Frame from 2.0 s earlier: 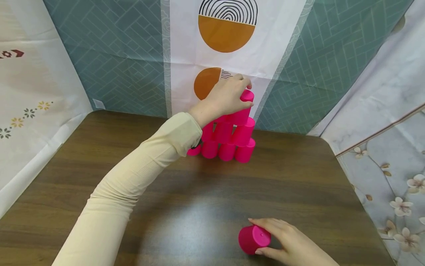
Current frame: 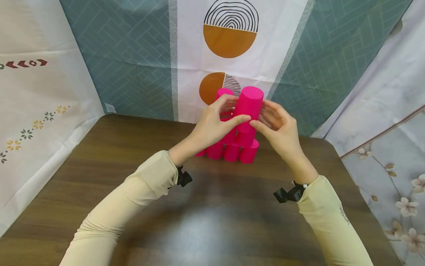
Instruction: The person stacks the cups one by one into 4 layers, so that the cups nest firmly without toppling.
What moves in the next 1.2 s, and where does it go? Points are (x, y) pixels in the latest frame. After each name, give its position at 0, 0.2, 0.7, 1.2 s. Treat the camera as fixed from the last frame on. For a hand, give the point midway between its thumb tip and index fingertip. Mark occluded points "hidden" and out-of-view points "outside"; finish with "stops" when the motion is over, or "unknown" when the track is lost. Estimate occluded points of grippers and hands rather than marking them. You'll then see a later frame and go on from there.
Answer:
pink plastic cup: (248, 108) (246, 87) (240, 74) (240, 77)
left hand: (243, 110) (241, 87) (237, 72) (236, 75)
right hand: (255, 113) (253, 91) (246, 74) (247, 77)

